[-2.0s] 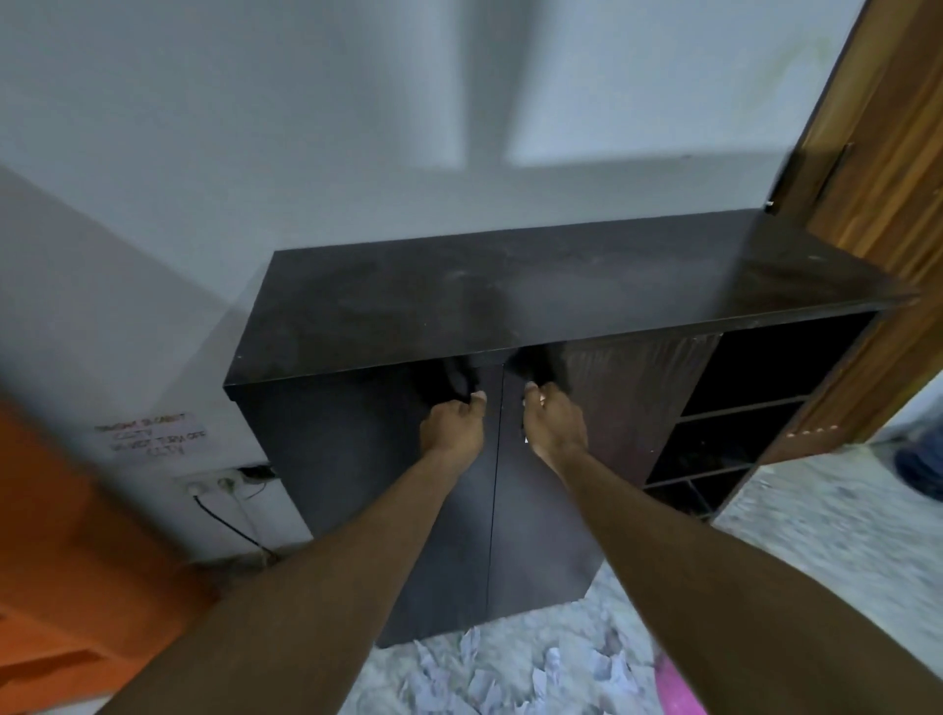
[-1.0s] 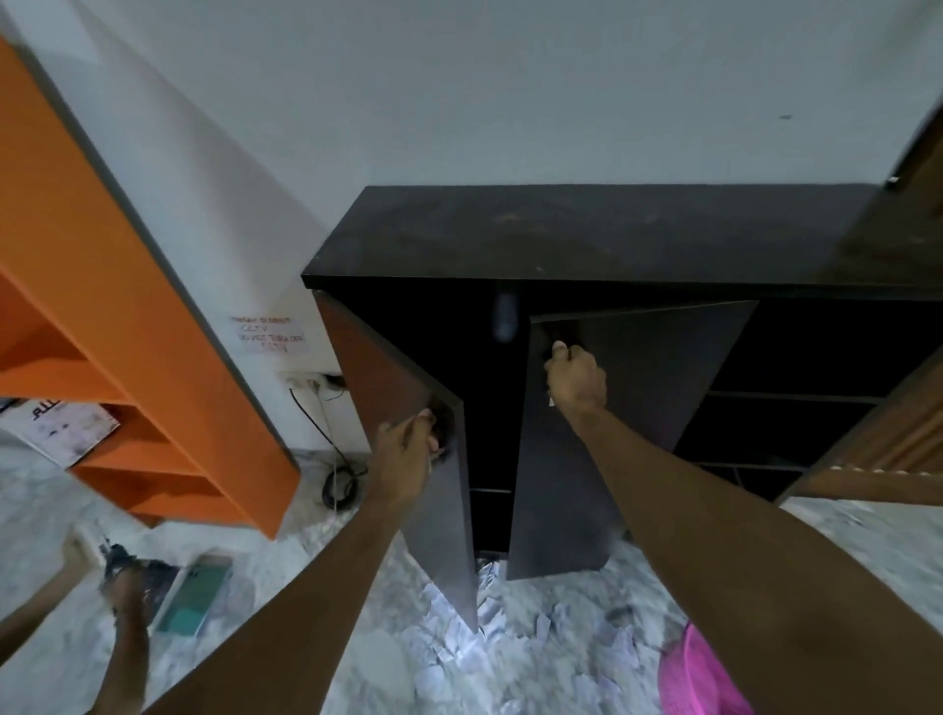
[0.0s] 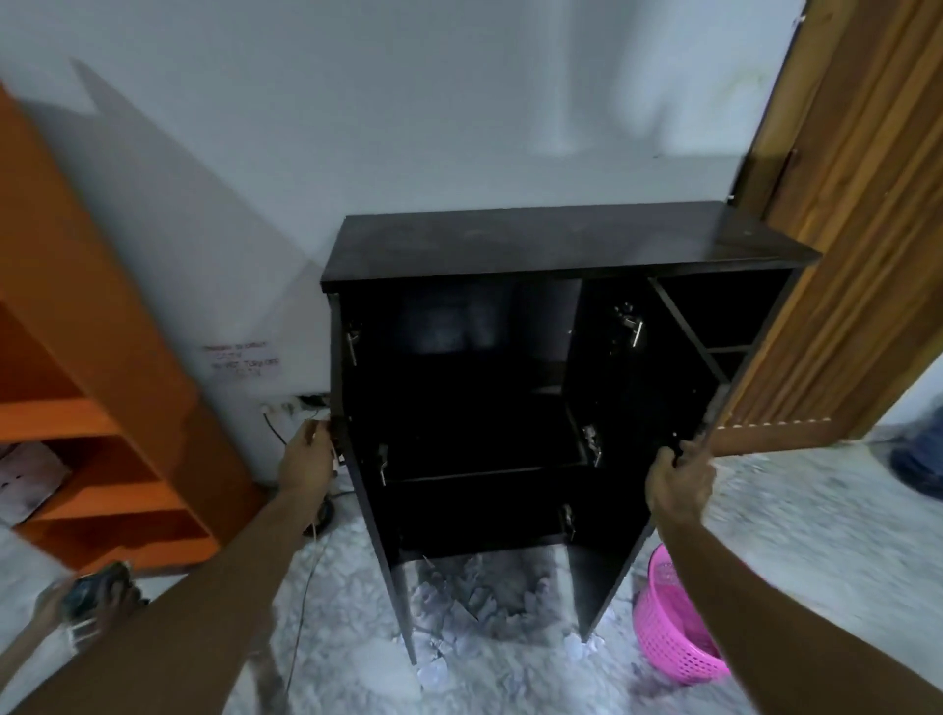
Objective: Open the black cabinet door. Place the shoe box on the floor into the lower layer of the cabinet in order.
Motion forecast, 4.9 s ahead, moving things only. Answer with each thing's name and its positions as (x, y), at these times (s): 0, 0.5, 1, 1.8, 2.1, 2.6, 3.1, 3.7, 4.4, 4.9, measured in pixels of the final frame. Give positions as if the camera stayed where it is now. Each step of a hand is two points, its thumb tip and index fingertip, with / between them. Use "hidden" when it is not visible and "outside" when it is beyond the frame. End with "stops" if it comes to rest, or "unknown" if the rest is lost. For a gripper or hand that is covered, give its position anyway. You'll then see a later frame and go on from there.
black cabinet door (left-hinged): (368, 472) (372, 554) stops
black cabinet door (right-hinged): (656, 442) (611, 409) stops
black Foamies shoe box: hidden hidden hidden outside outside outside outside (509, 609) (456, 532) (442, 517)
left hand: (318, 426)/(338, 437) (240, 476)/(256, 488) (427, 538)/(433, 540) (582, 685)/(583, 691) outside outside (582, 711)/(589, 708) (483, 570)/(488, 576) (422, 525)/(411, 527) (414, 520)/(405, 531)
right hand: (666, 451)/(676, 450) (545, 459)/(542, 453) (553, 495)/(550, 490) outside outside outside outside (540, 648)/(563, 633) (488, 530)/(496, 525) (475, 510)/(480, 522)

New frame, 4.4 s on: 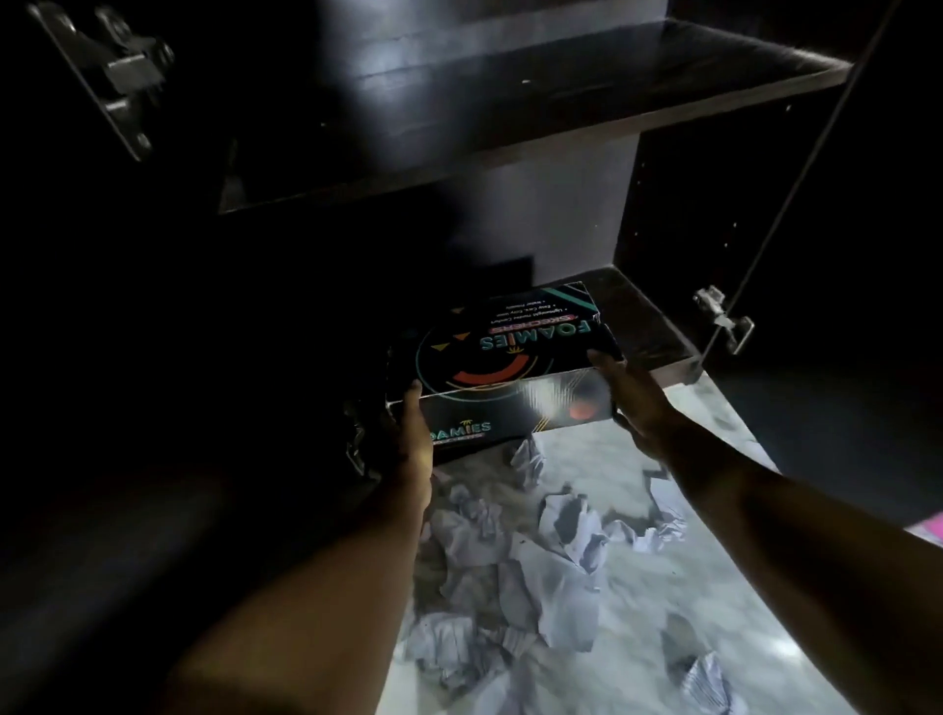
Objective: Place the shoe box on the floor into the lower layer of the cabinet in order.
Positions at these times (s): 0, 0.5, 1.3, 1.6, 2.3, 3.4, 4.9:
black Foamies shoe box: (504, 366) (456, 359) (484, 390) stops
plain tan cardboard shoe box: hidden hidden hidden hidden hidden (784, 479) (445, 323)
left hand: (409, 381)/(386, 399) (390, 385)/(379, 418) (724, 428)/(720, 442) outside outside (571, 394)/(584, 412) (468, 365)/(442, 369)
right hand: (586, 346)/(588, 347) (526, 332)/(536, 366) (769, 447)/(760, 438) outside unknown

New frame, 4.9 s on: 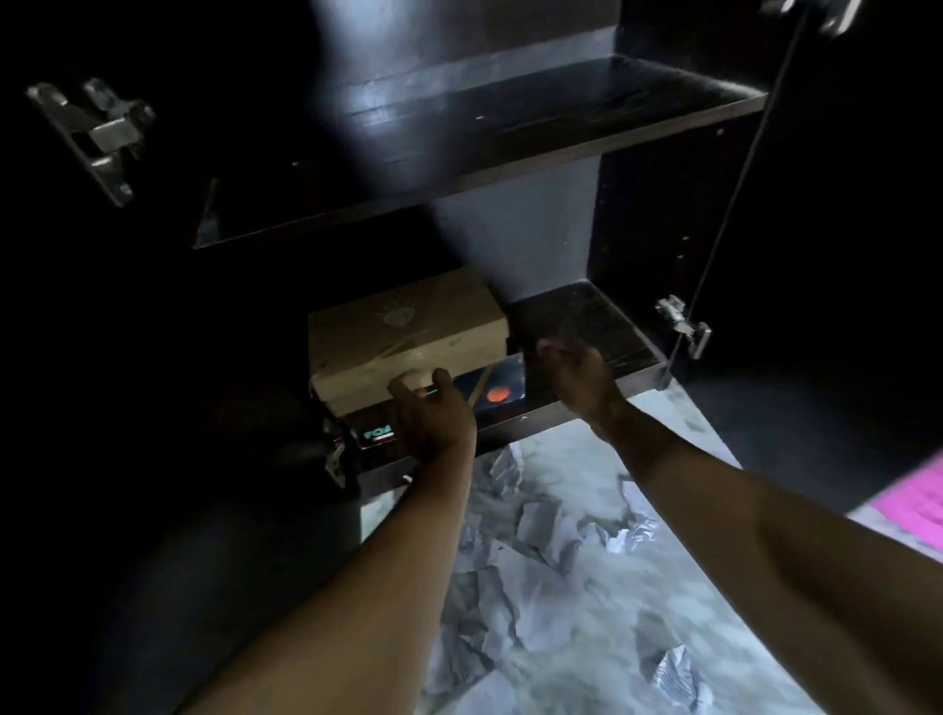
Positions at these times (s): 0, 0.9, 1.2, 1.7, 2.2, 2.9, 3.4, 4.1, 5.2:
plain tan cardboard shoe box: (408, 336) hidden hidden hidden (404, 368) stops
dark Onitsuka Tiger shoe box: hidden hidden hidden outside outside (535, 306) (424, 276) (388, 280) (388, 280)
left hand: (438, 375)/(415, 380) outside outside outside (905, 620)/(829, 568) (407, 309)/(385, 311) (397, 305)/(360, 266) (472, 299)/(467, 282) outside
right hand: (543, 348)/(540, 353) outside unknown

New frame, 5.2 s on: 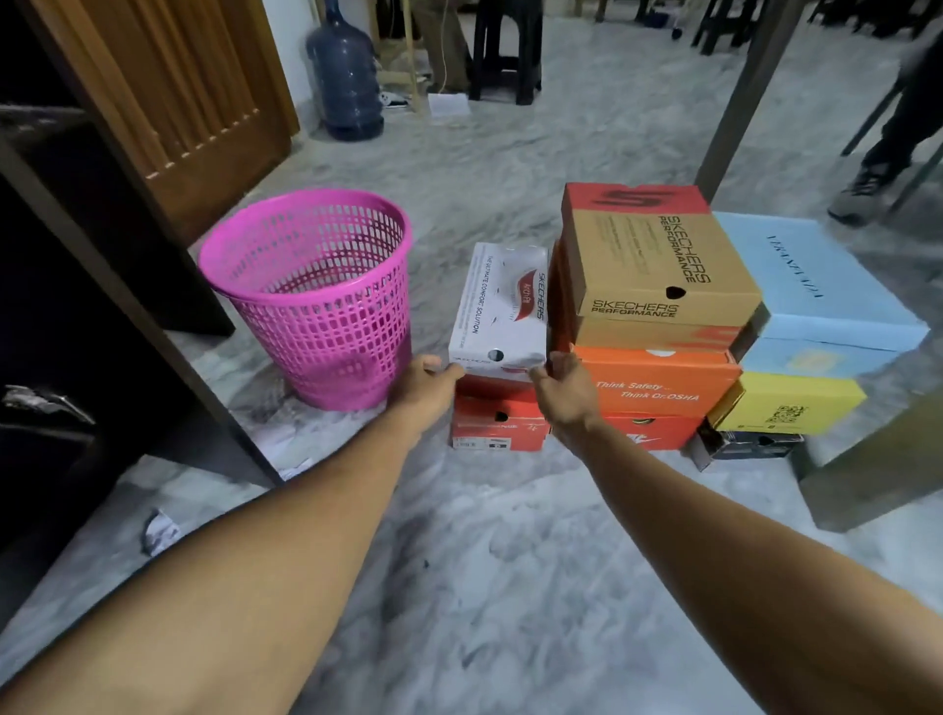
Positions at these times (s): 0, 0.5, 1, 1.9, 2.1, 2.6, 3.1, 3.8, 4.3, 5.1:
white Skechers Arch Fit shoe box: (501, 313) (500, 351) (493, 446) outside outside outside outside outside stops
red GoWalk 4 shoe box: (498, 423) (498, 423) (498, 423) (498, 423) (498, 423) (498, 423) (498, 423) (498, 423) (494, 373) (487, 519)
left hand: (465, 364)/(447, 362) (468, 344)/(434, 344) (458, 419)/(471, 434) outside outside outside outside (315, 477)/(313, 454) (481, 415)/(467, 402) (448, 479)/(454, 509)
right hand: (530, 369)/(540, 364) (512, 372)/(550, 372) (515, 441)/(516, 441) (121, 556)/(130, 538) (76, 555)/(102, 535) outside outside (354, 461)/(340, 456) (516, 411)/(531, 410) (519, 494)/(525, 517)

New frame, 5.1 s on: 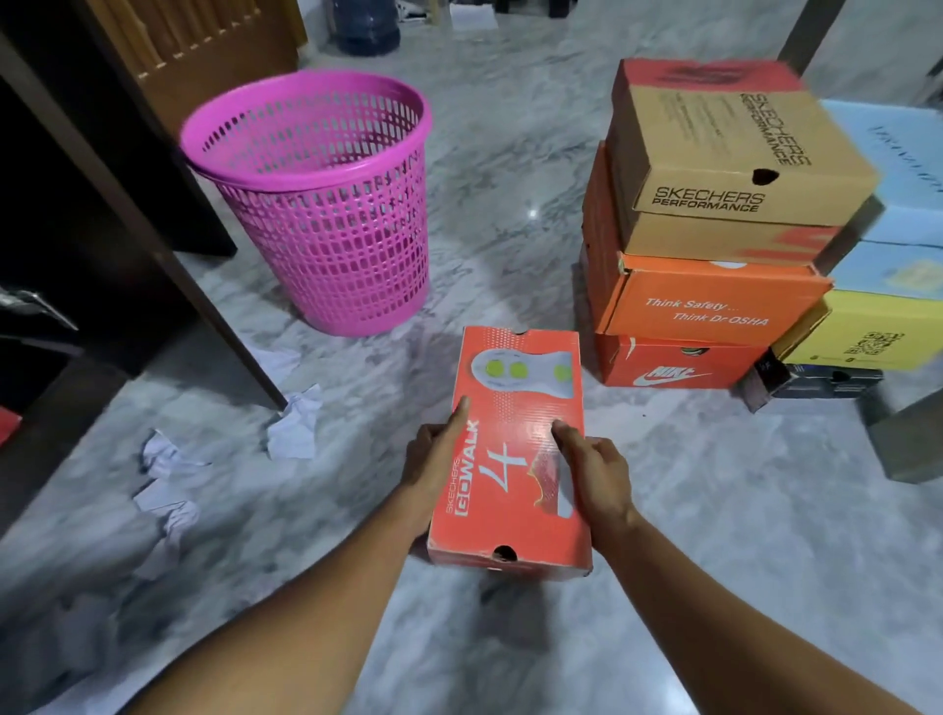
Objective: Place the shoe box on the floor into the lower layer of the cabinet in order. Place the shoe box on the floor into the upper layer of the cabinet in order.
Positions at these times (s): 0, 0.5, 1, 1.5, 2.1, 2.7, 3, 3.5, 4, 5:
red GoWalk 4 shoe box: (513, 445) (378, 453) outside outside outside outside stops
tan and red Skechers Performance shoe box: (732, 152) (732, 152) (732, 152) (732, 152) (732, 152) (732, 152) (732, 152) (732, 152) (727, 143) (762, 120)
left hand: (468, 401)/(472, 439) (284, 423)/(295, 419) outside outside outside outside (28, 344)/(14, 277) (610, 176)/(583, 161) (715, 127)/(636, 138) (678, 13)/(586, 89)
right hand: (551, 420)/(553, 450) (451, 442)/(458, 387) outside outside outside outside (114, 323)/(105, 327) (788, 147)/(783, 152) (843, 145)/(873, 182) outside

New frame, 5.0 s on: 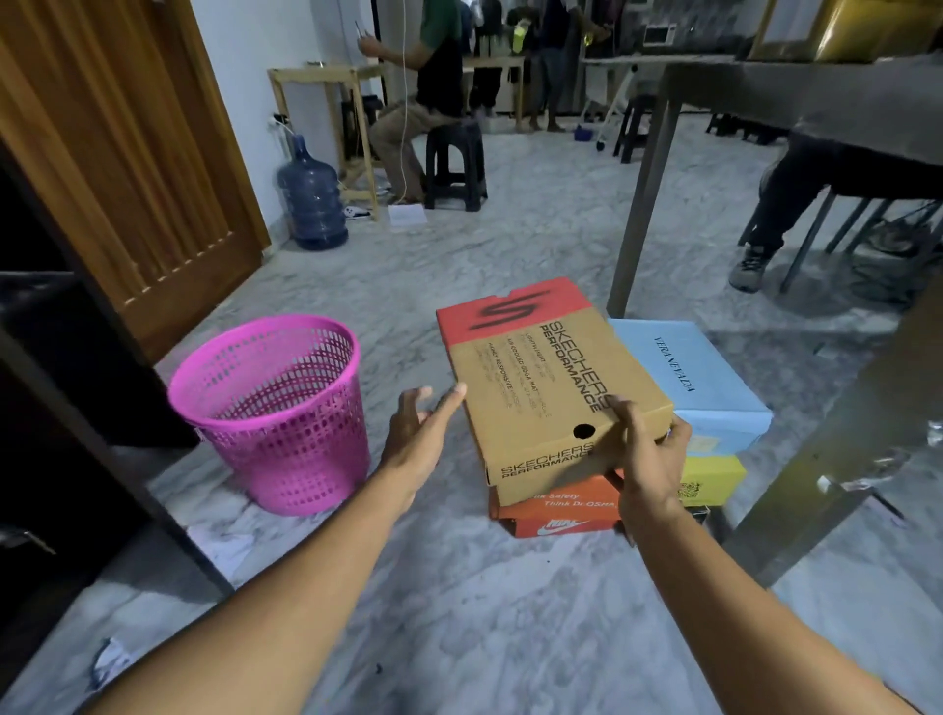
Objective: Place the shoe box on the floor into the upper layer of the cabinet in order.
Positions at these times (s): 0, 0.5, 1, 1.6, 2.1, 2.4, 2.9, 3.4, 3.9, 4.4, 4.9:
tan and red Skechers Performance shoe box: (548, 383) (399, 508) outside outside hidden hidden hidden hidden hidden hidden hidden
orange Dr OSHA shoe box: (557, 501) (557, 501) (557, 501) (557, 501) (557, 501) (557, 501) (557, 501) (557, 501) (557, 501) (553, 411) (548, 434)
left hand: (462, 380)/(437, 384) (193, 392)/(239, 409) outside unknown
right hand: (608, 394)/(646, 408) (546, 455)/(531, 457) (96, 479)/(152, 393) outside outside unknown

